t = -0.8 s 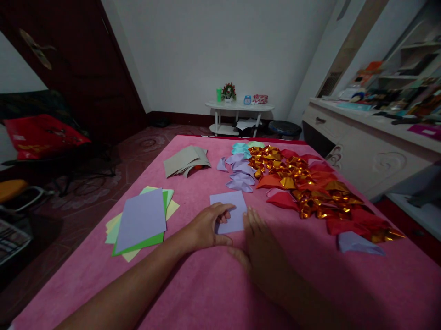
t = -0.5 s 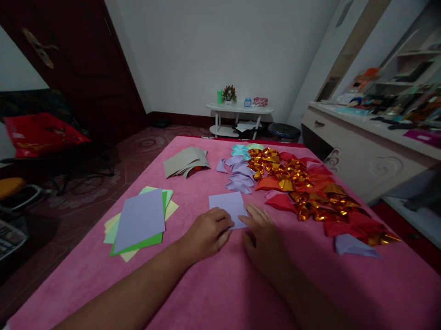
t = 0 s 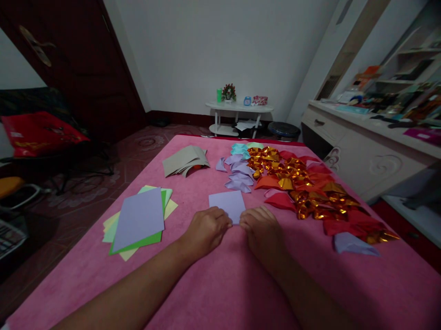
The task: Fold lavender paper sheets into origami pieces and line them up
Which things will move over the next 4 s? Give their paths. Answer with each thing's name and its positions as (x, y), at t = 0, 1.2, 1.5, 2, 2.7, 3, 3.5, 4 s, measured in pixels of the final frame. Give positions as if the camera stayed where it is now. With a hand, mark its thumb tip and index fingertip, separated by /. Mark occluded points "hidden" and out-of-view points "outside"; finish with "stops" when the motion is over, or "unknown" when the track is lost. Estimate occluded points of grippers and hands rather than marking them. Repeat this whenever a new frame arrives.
lavender paper sheet: (229, 208) (234, 217) (236, 219) (237, 217) (232, 226) (233, 225) (235, 218) (236, 217)
left hand: (229, 225)/(229, 228) (222, 202)/(214, 193) (222, 204)/(212, 189) (224, 208)/(224, 205) (230, 218)/(230, 204) (233, 225)/(232, 208) (232, 219)/(232, 212) (231, 218)/(235, 216)
right hand: (242, 221)/(242, 230) (257, 206)/(260, 202) (254, 209)/(262, 202) (250, 217)/(244, 206) (243, 225)/(240, 208) (242, 225)/(242, 205) (245, 219)/(242, 211) (253, 215)/(251, 215)

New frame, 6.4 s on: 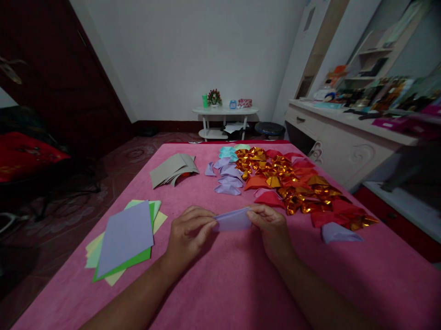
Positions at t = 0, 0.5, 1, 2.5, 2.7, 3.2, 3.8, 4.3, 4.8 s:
lavender paper sheet: (232, 220) (233, 225) (233, 225) (236, 229) (236, 235) (234, 246) (234, 243) (234, 241) (229, 246)
left hand: (214, 223)/(220, 225) (217, 225)/(221, 229) (218, 225)/(221, 229) (216, 222)/(212, 229) (216, 223)/(205, 227) (214, 240)/(232, 234) (226, 232)/(224, 216) (222, 224)/(219, 230) (220, 226)/(220, 233)
right hand: (249, 212)/(249, 211) (250, 212)/(251, 212) (250, 211)/(253, 212) (250, 210)/(254, 210) (248, 213)/(254, 215) (244, 224)/(245, 221) (241, 221)/(247, 219) (242, 218)/(249, 215) (234, 227)/(233, 231)

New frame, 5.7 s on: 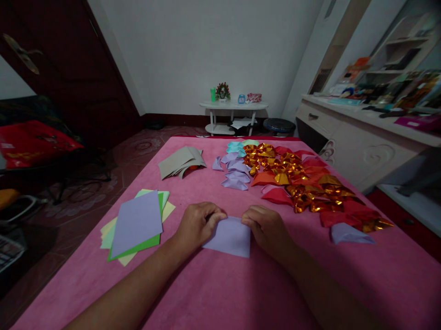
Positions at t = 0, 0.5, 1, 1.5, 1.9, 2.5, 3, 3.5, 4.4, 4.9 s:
lavender paper sheet: (229, 237) (230, 233) (230, 238) (239, 223) (232, 233) (224, 220) (229, 215) (241, 214) (236, 210) (232, 215)
left hand: (224, 214)/(224, 220) (220, 210)/(218, 216) (229, 220)/(224, 223) (197, 188)/(199, 201) (227, 215)/(228, 221) (211, 202)/(213, 210) (217, 202)/(219, 209) (220, 207)/(226, 207) (229, 232)/(232, 193) (221, 205)/(228, 198)
right hand: (243, 217)/(247, 228) (249, 215)/(250, 225) (246, 219)/(248, 231) (260, 208)/(261, 219) (244, 217)/(245, 226) (253, 211)/(254, 222) (257, 197)/(243, 202) (249, 210)/(249, 200) (240, 219)/(240, 213) (242, 216)/(245, 202)

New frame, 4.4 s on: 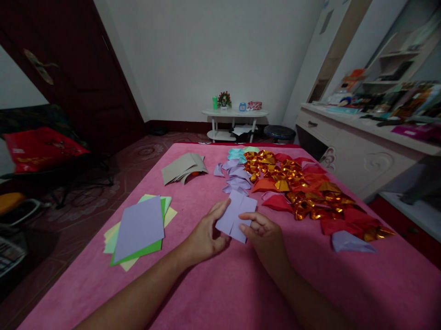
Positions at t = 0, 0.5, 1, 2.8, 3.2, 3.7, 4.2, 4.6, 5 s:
lavender paper sheet: (236, 216) (233, 221) (233, 240) (232, 236) (230, 228) (231, 226) (231, 226) (231, 226) (233, 218)
left hand: (229, 238)/(233, 199) (221, 211)/(228, 204) (232, 227)/(232, 222) (213, 262)/(227, 239) (216, 251)/(225, 242) (218, 230)/(211, 236) (218, 236)/(217, 225) (222, 237)/(220, 228) (226, 224)/(223, 227)
right hand: (240, 225)/(241, 219) (243, 223)/(245, 208) (245, 219)/(245, 214) (254, 243)/(242, 239) (247, 238)/(249, 242) (247, 227)/(254, 236) (246, 230)/(248, 207) (246, 232)/(255, 233) (246, 221)/(251, 218)

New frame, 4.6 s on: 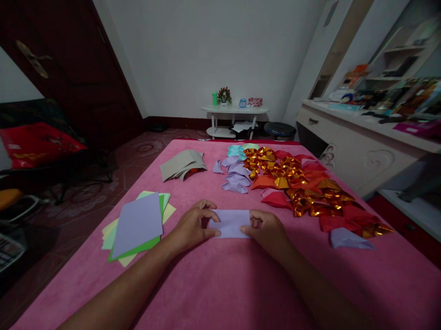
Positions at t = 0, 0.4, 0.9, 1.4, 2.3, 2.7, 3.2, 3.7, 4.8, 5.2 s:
lavender paper sheet: (230, 223) (232, 215) (231, 211) (232, 211) (239, 218) (237, 215) (233, 209) stops
left hand: (221, 234)/(219, 224) (224, 221)/(221, 223) (224, 216)/(223, 217) (224, 212)/(228, 222) (229, 226)/(233, 230) (226, 222)/(228, 228) (225, 218)/(228, 223) (223, 217)/(227, 218) (218, 212)/(218, 220) (218, 213)/(218, 221)
right hand: (244, 228)/(254, 229) (245, 217)/(250, 215) (246, 216)/(248, 223) (246, 217)/(249, 225) (270, 202)/(245, 203) (271, 204)/(246, 202) (251, 217)/(252, 222) (250, 215)/(248, 218) (250, 214)/(250, 212) (251, 213)/(253, 215)

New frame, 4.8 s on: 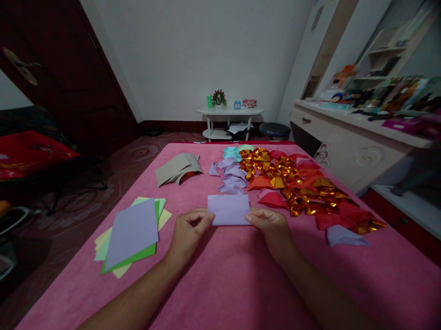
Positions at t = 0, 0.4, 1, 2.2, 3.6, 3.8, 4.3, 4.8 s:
lavender paper sheet: (229, 210) (229, 210) (228, 211) (228, 209) (227, 215) (226, 216) (225, 220) (227, 220)
left hand: (214, 216)/(214, 224) (214, 216)/(215, 224) (214, 216)/(212, 226) (213, 216)/(213, 221) (214, 218)/(206, 230) (214, 220)/(206, 227) (209, 226)/(211, 213) (219, 226)/(228, 230)
right hand: (247, 216)/(247, 214) (247, 215)/(249, 217) (246, 217)/(249, 219) (246, 218)/(250, 220) (244, 217)/(252, 223) (242, 219)/(252, 223) (240, 221)/(247, 215) (242, 221)/(245, 215)

